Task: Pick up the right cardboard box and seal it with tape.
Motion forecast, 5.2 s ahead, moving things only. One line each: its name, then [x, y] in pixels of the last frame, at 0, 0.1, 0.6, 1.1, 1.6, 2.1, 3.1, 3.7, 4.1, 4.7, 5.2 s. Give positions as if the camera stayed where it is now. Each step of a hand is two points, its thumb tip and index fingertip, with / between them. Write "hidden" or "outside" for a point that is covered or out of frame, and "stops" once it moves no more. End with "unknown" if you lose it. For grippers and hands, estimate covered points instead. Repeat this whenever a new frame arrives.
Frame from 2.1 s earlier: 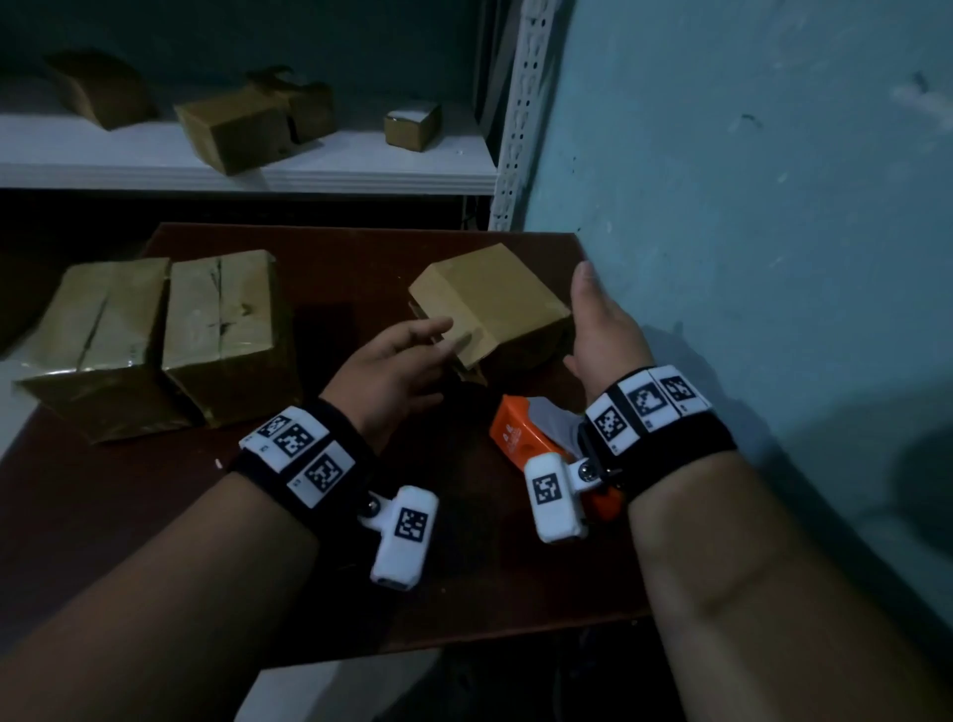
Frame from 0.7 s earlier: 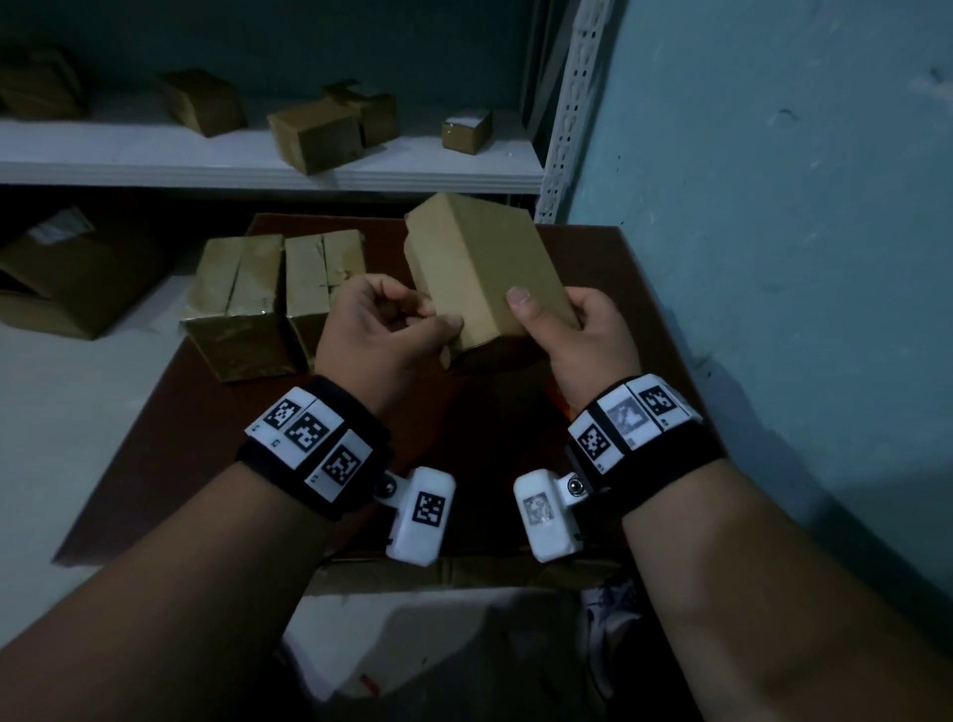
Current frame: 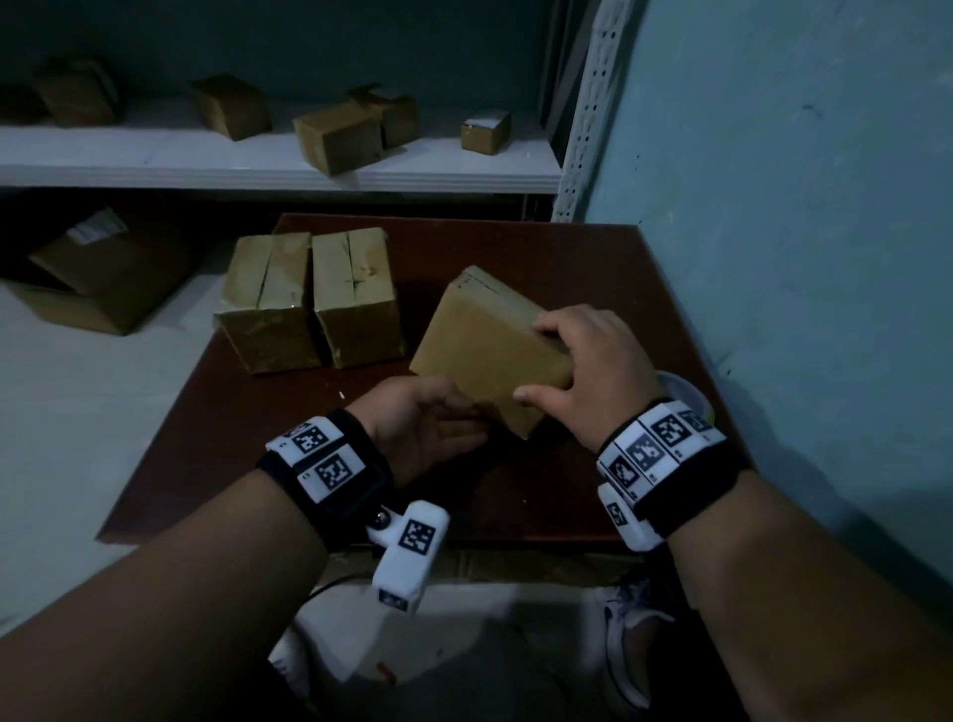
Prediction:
small brown cardboard box: [488, 351] [485, 353] [475, 384] [490, 385] [501, 380] [492, 378] [400, 388] [400, 388] [400, 388] [400, 388] [428, 325]
orange tape dispenser: [677, 399] [677, 399] [677, 399] [677, 399] [632, 401] [621, 290] [486, 328] [513, 298] [514, 258] [564, 270] [611, 230]
left hand: [469, 409]/[479, 389] [464, 392]/[473, 387] [434, 345]/[416, 309] [451, 363]/[463, 333] [459, 363]/[465, 333] [463, 363]/[468, 331] [430, 302]/[443, 309] [407, 302]/[380, 282] [379, 261]/[346, 260] [409, 298]/[388, 292] [419, 271]/[426, 262]
right hand: [515, 393]/[538, 331] [518, 398]/[533, 341] [509, 424]/[500, 373] [607, 328]/[619, 338] [596, 400]/[627, 361] [614, 221]/[640, 280] [467, 265]/[511, 303] [494, 241]/[543, 270] [497, 197]/[550, 235] [549, 227]/[593, 248] [593, 194]/[639, 205]

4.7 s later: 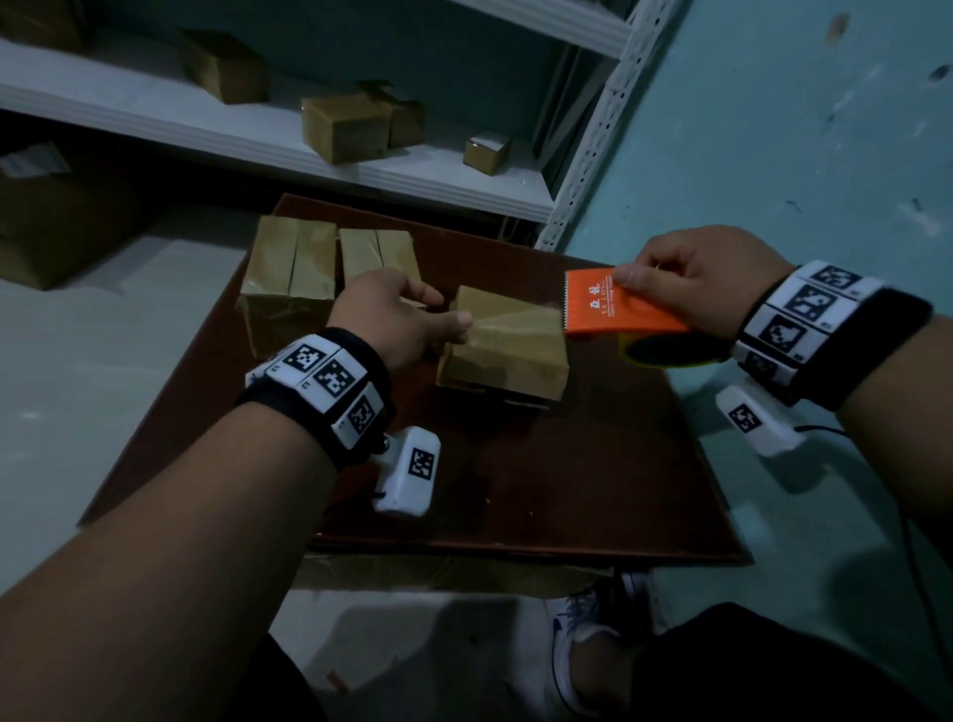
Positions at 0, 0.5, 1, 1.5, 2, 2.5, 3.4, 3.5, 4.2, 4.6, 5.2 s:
small brown cardboard box: [505, 347] [506, 347] [511, 366] [517, 374] [531, 393] [527, 410] [524, 416] [524, 416] [524, 416] [524, 416] [537, 421]
orange tape dispenser: [640, 314] [693, 290] [724, 273] [710, 280] [682, 235] [617, 240] [553, 354] [553, 354] [577, 345] [574, 346] [581, 352]
left hand: [466, 312]/[439, 302] [469, 286]/[473, 278] [509, 360]/[492, 341] [519, 404]/[475, 310] [504, 405]/[494, 350] [482, 402]/[500, 384] [422, 347]/[420, 356] [431, 346]/[425, 357] [465, 372]/[451, 372] [462, 377]/[441, 386] [495, 340]/[496, 335]
right hand: [613, 270]/[640, 294] [665, 252]/[691, 266] [695, 224]/[717, 246] [681, 230]/[702, 253] [657, 160]/[681, 205] [606, 156]/[629, 222] [525, 296]/[549, 332] [526, 295]/[551, 331] [564, 280]/[585, 333] [561, 279]/[579, 332] [555, 298]/[582, 329]

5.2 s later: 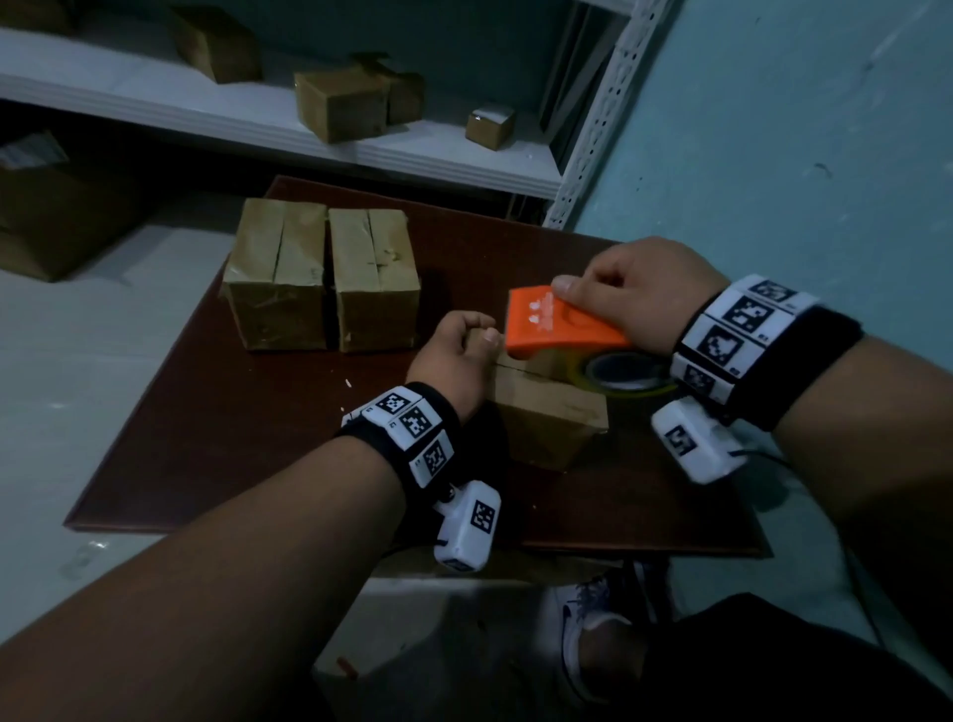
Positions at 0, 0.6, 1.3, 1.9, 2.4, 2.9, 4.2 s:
orange tape dispenser: [584, 336] [657, 397] [656, 395] [703, 411] [662, 379] [650, 398] [667, 393]
left hand: [494, 324]/[495, 319] [528, 342]/[494, 325] [586, 364]/[529, 355] [605, 374]/[529, 359] [608, 377]/[527, 360] [604, 377]/[526, 359] [601, 376]/[519, 363]
right hand: [556, 277]/[586, 310] [634, 352]/[653, 374] [638, 355]/[656, 376] [679, 378]/[710, 395] [652, 355]/[676, 367] [641, 361]/[644, 348] [597, 393]/[586, 399]

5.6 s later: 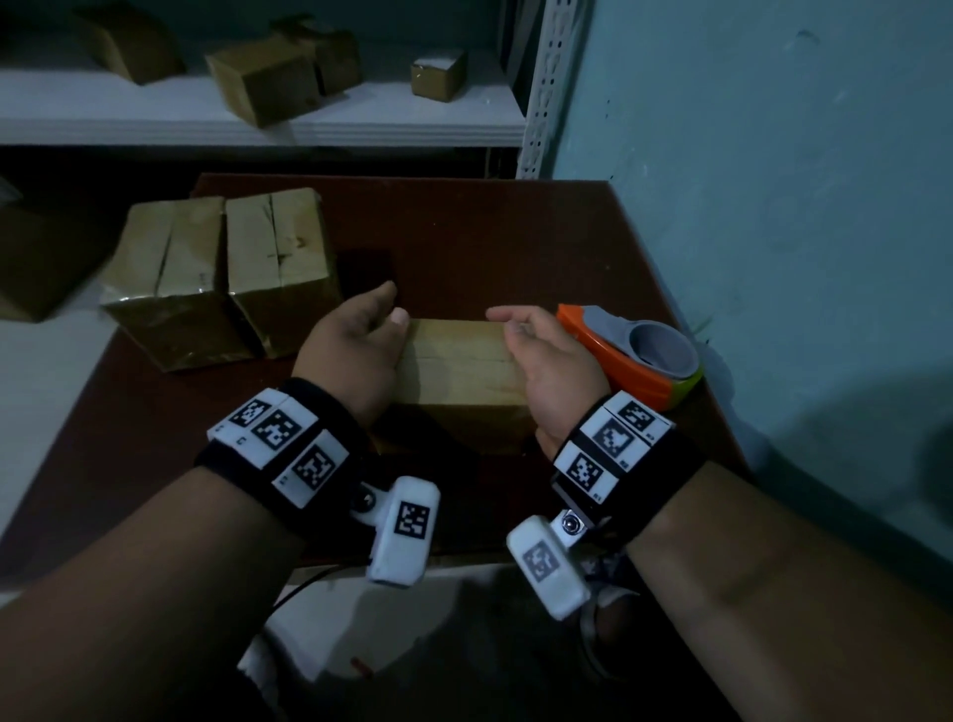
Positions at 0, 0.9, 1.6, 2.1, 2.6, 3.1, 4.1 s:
small brown cardboard box: [459, 380] [467, 355] [450, 352] [439, 355] [421, 361] stops
orange tape dispenser: [628, 354] [628, 354] [610, 348] [603, 336] [564, 314] [495, 363] [550, 379]
left hand: [402, 301]/[383, 271] [432, 315]/[403, 277] [426, 322]/[366, 268] [404, 327]/[345, 282] [385, 270]/[369, 246] [387, 332]/[382, 359] [364, 430]/[359, 455]
right hand: [510, 318]/[486, 315] [521, 330]/[525, 341] [580, 361]/[620, 319] [599, 350]/[615, 306] [571, 321]/[549, 251] [484, 358]/[480, 274] [535, 411]/[545, 321]

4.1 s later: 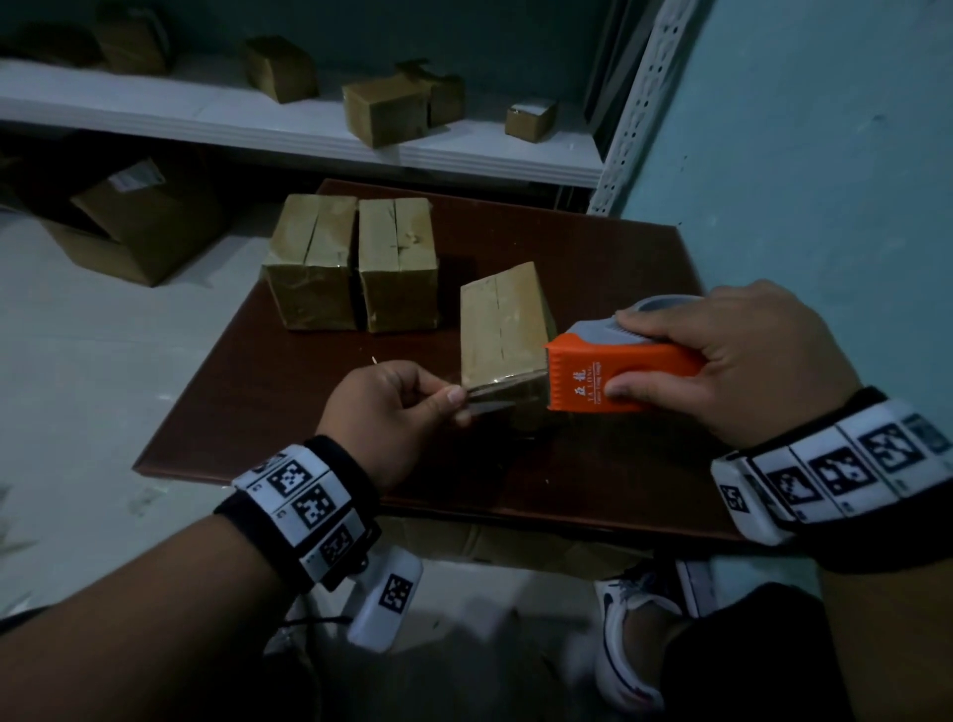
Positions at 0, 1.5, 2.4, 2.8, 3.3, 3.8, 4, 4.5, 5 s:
small brown cardboard box: [506, 339] [565, 329] [561, 332] [557, 338] [555, 337] [555, 339] [558, 338] [557, 338] [559, 330]
orange tape dispenser: [628, 362] [691, 357] [733, 366] [675, 365] [667, 370] [689, 367] stops
left hand: [459, 390]/[453, 409] [613, 369]/[591, 317] [599, 386]/[592, 322] [580, 340]/[592, 321] [566, 411]/[592, 319] [565, 415]/[586, 320] [566, 413]/[587, 319] [570, 408]/[588, 315] [579, 407]/[545, 268]
right hand: [614, 384]/[625, 321] [676, 365]/[683, 320] [694, 352]/[725, 342] [654, 357]/[684, 338] [650, 338]/[654, 349] [607, 331]/[592, 391] [607, 334]/[602, 385] [720, 267]/[633, 311] [656, 275]/[582, 312]

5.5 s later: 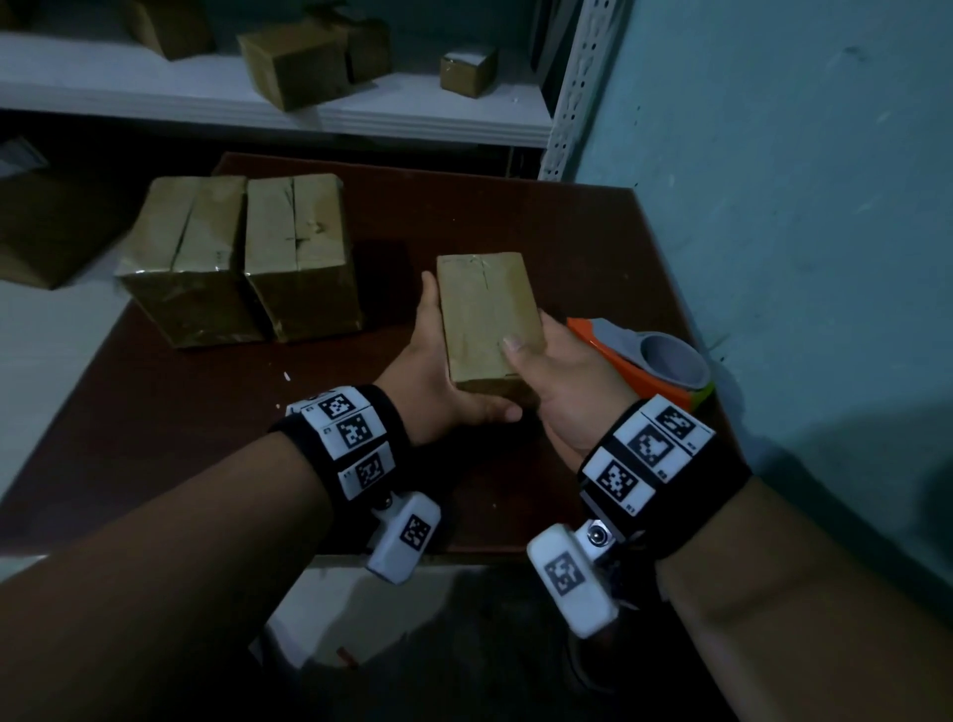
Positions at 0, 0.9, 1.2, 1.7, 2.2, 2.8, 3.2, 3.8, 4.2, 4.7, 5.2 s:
small brown cardboard box: [490, 327] [489, 331] [448, 354] [479, 372] [479, 330] [505, 327] [525, 330] [512, 335] stops
orange tape dispenser: [643, 362] [643, 362] [643, 362] [643, 362] [643, 362] [624, 362] [628, 361] [649, 314] [659, 337] [657, 373] [689, 391]
left hand: [519, 404]/[424, 274] [503, 328]/[432, 259] [474, 329]/[441, 275] [453, 401]/[500, 332] [488, 401]/[509, 311] [483, 396]/[479, 281] [482, 401]/[496, 292] [503, 323]/[497, 286] [514, 288]/[499, 251] [556, 309]/[546, 325] [535, 319]/[523, 333]
right hand: [504, 335]/[497, 310] [535, 289]/[509, 312] [552, 302]/[531, 308] [591, 314]/[561, 342] [633, 310]/[632, 318] [592, 378]/[628, 330] [604, 385]/[626, 337] [665, 328]/[671, 272] [677, 349]/[669, 275] [679, 375]/[657, 304] [679, 390]/[667, 327]

